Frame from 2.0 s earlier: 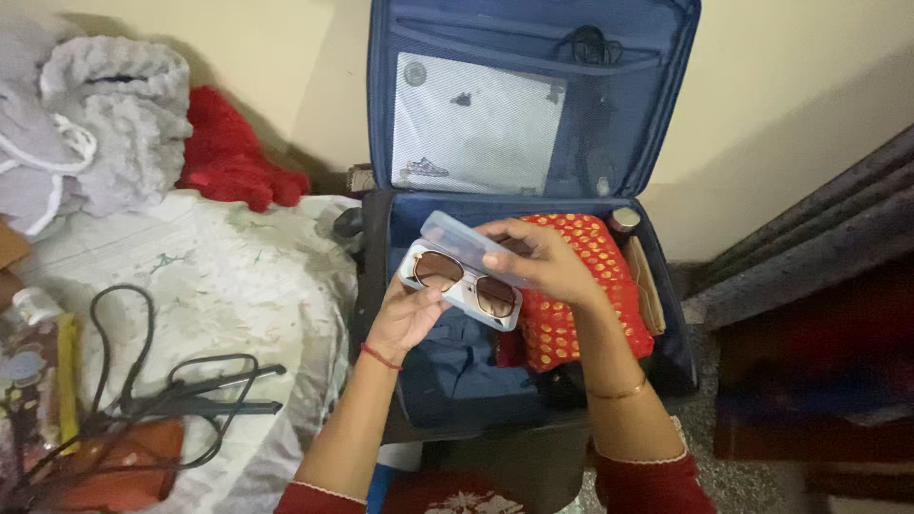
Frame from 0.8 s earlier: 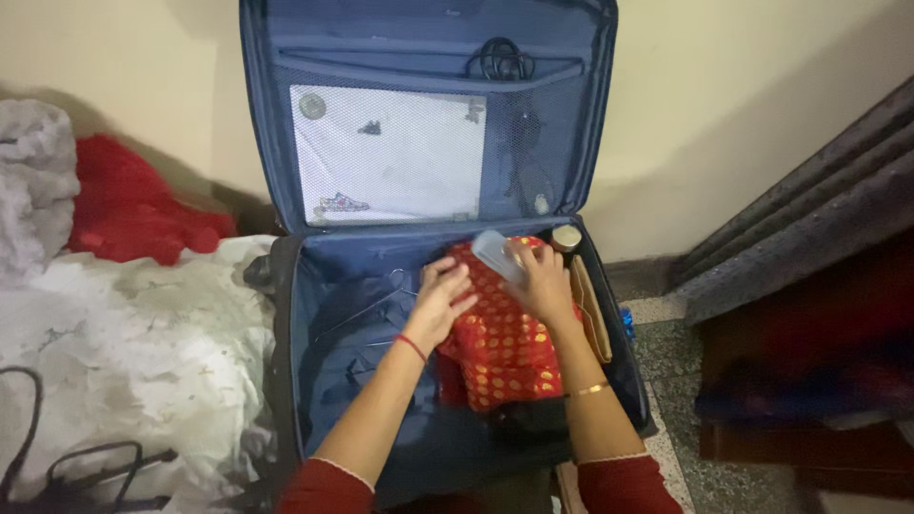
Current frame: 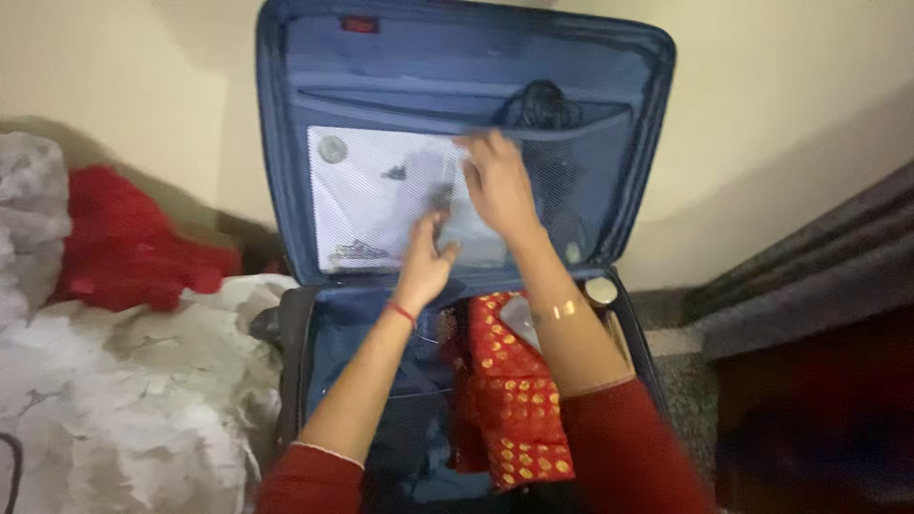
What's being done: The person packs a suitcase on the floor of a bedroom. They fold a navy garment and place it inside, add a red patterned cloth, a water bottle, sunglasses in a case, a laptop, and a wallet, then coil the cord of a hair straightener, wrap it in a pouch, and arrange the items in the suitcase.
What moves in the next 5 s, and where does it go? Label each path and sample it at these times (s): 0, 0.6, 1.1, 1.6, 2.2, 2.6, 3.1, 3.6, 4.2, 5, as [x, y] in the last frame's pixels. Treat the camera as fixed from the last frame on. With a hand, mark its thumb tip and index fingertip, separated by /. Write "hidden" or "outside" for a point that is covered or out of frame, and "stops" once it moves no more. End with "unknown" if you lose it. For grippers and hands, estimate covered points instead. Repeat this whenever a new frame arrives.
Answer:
silver laptop with stickers: [393, 200] [406, 203] [414, 185] [414, 78] [421, 65] [346, 208] [420, 383] [413, 411] [410, 432] [423, 423]
thin wire hanger: [393, 371] [393, 371] [393, 371] [393, 371] [393, 371] [393, 371] [393, 371] [393, 371] [393, 371] [409, 316]
left hand: [456, 245]/[445, 214] [360, 163]/[366, 140] [396, 171]/[365, 136] [387, 166]/[370, 132] [363, 181]/[348, 151] [305, 261]/[289, 234] [354, 371]/[332, 366] [359, 373]/[329, 386] [325, 400]/[335, 416] [339, 403]/[356, 426]
right hand: [470, 170]/[462, 147] [425, 154]/[411, 128] [436, 150]/[435, 144] [472, 77]/[486, 58] [448, 66]/[469, 9] [416, 264]/[444, 221] [465, 369]/[473, 355] [450, 382]/[471, 381] [447, 336]/[437, 329] [431, 321]/[431, 316]

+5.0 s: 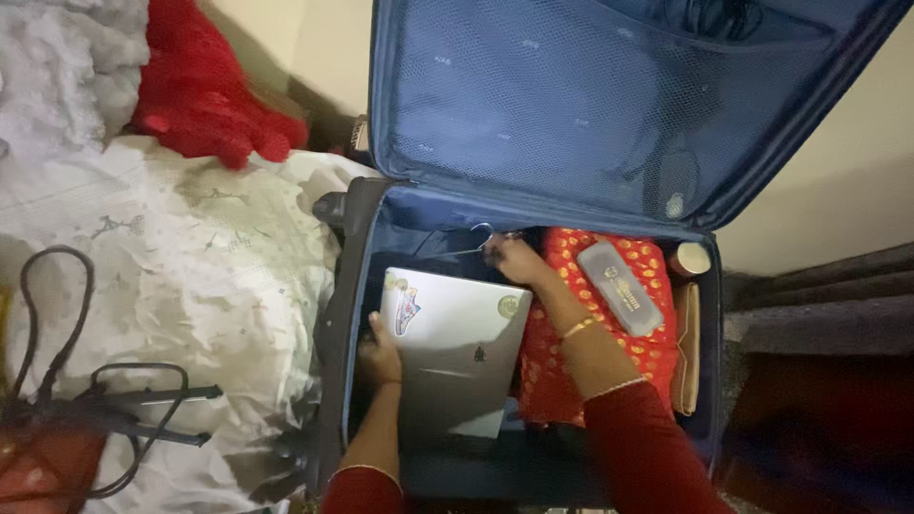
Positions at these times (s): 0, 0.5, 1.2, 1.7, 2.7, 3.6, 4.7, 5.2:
translucent sunglasses case: [620, 287] [620, 287] [620, 287] [620, 287] [620, 287] [696, 334] [635, 350] [643, 336]
silver laptop with stickers: [450, 357] [446, 351] [449, 356] [441, 358] [440, 340] stops
thin wire hanger: [468, 248] [470, 256] [532, 240] [538, 255] stops
red cloth with gold pattern: [597, 328] [597, 328] [597, 328] [597, 328] [597, 328] [629, 362] [556, 353] [551, 362]
left hand: [377, 317]/[387, 343] [380, 310]/[391, 331] [424, 278]/[398, 274] [408, 303]/[381, 325] [529, 264]/[530, 258] [617, 387]/[616, 349] [492, 333]/[510, 332] [523, 350]/[515, 319]
right hand: [486, 259]/[486, 254] [493, 255]/[490, 258] [554, 238]/[572, 228] [469, 363]/[499, 324] [527, 285]/[531, 269] [667, 349]/[707, 340] [625, 380]/[623, 312] [629, 349]/[673, 341]

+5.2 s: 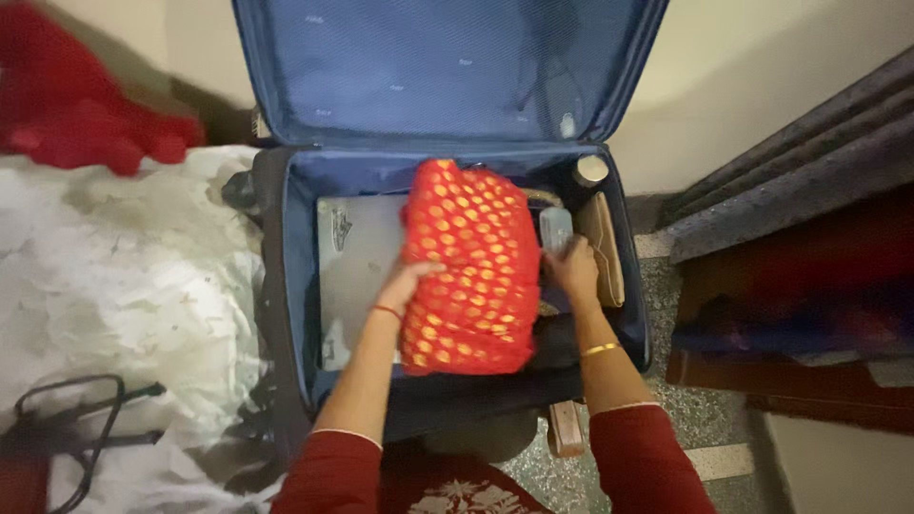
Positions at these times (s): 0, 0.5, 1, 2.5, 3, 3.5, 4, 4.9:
translucent sunglasses case: [556, 236] [543, 260] stops
silver laptop with stickers: [357, 278] [425, 278] [418, 277] [364, 281] [366, 273] [390, 278] stops
red cloth with gold pattern: [468, 268] [358, 278] [350, 272] [433, 247] stops
black laptop charger with cable: [557, 43] [557, 43] [557, 43] [557, 43] [557, 43] [557, 43] [557, 43] outside
left hand: [443, 265]/[435, 244] [345, 282]/[328, 239] [329, 275]/[307, 238] [359, 279]/[311, 264] [367, 280]/[317, 248] [401, 278]/[368, 241] [470, 210]/[464, 180] [520, 35]/outside
right hand: [546, 250]/[582, 234] [422, 299]/[448, 292] [417, 296]/[419, 282] [410, 295]/[415, 283] [419, 277]/[437, 274] [415, 276]/[430, 244] [469, 220]/[466, 201] outside

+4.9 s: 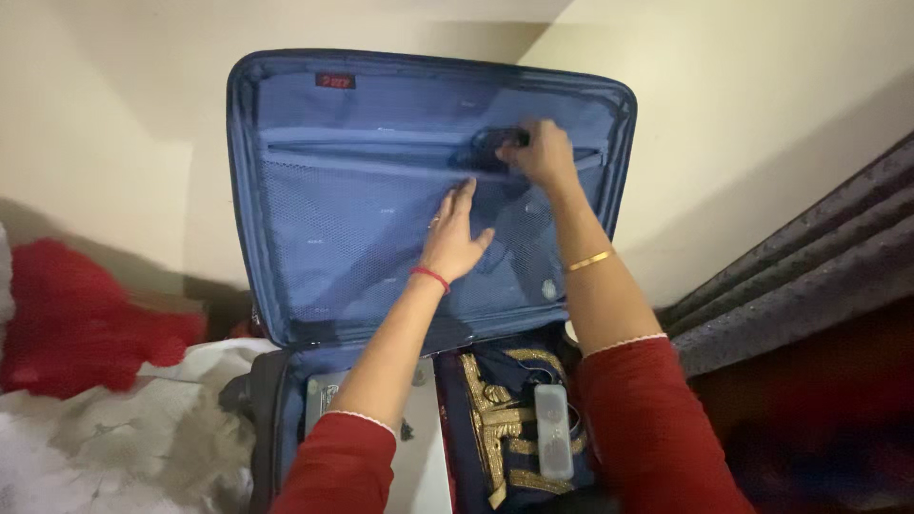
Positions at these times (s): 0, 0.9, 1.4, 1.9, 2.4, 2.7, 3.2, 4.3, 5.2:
translucent sunglasses case: [553, 431] [553, 431] [553, 431] [553, 431] [553, 431] [553, 431] [553, 431] [553, 431] [503, 448]
black laptop charger with cable: [507, 157] [497, 201] [538, 228] [510, 369] outside outside outside outside outside
left hand: [493, 233]/[468, 179] [487, 237]/[438, 177] [462, 179]/[462, 152] [446, 251]/[428, 221] [476, 479]/[435, 413] outside outside outside [477, 469]/[460, 438]
right hand: [497, 152]/[513, 136] [555, 170]/[558, 147] [615, 254]/[638, 241] [563, 357]/[573, 336] [590, 407]/[602, 390] [583, 489]/[580, 433] outside outside/[497, 509] [528, 495]/[527, 434]

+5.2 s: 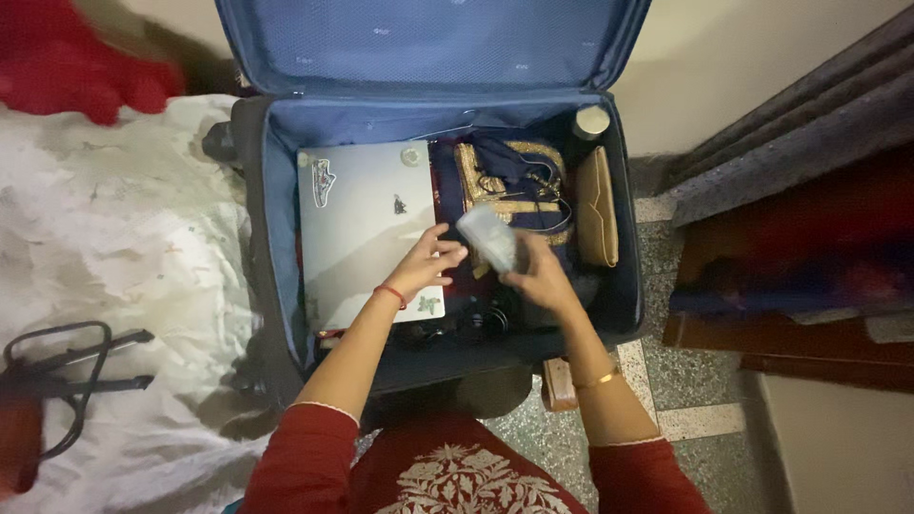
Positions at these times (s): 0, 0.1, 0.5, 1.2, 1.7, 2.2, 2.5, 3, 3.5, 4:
translucent sunglasses case: [488, 237] [474, 243] [477, 151] outside outside outside stops
black corded hair straightener: [71, 371] [71, 371] [71, 371] [71, 371] [71, 371] [71, 371] [71, 371] [71, 371] [81, 325] outside
left hand: [460, 251]/[448, 227] [457, 242]/[445, 216] [425, 150]/[416, 125] outside outside outside [241, 16]/outside outside outside outside
right hand: [504, 278]/[514, 228] [495, 282]/[498, 232] [499, 169]/[506, 139] outside outside outside outside outside [66, 360]/[17, 316] outside

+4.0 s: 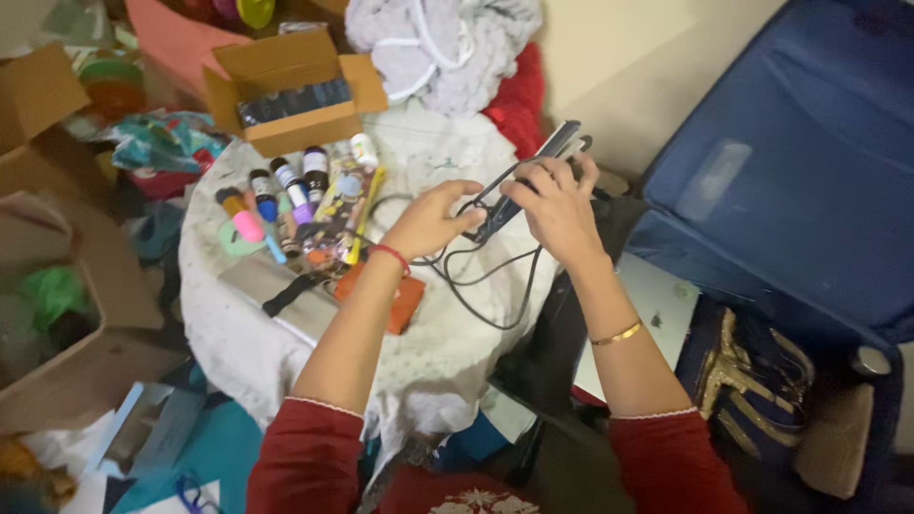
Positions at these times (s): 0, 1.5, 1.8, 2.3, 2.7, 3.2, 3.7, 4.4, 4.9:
black corded hair straightener: [521, 186] [773, 209] [790, 190] [800, 216] [816, 252] [710, 241] [693, 259] [780, 390] [755, 321]
left hand: [483, 216]/[479, 188] [820, 250]/[805, 237] [843, 219]/[827, 215] [843, 218]/[836, 225] [836, 253]/[846, 268] [733, 233]/[749, 250] [689, 253]/[718, 285] [880, 316]/[851, 337] [802, 169]/[772, 205]
right hand: [526, 198]/[505, 188] [843, 363]/[864, 335] [818, 348]/[802, 343] [706, 396]/[709, 398] [745, 390]/[766, 368] [696, 352]/[682, 345] outside outside [872, 422]/[877, 421]

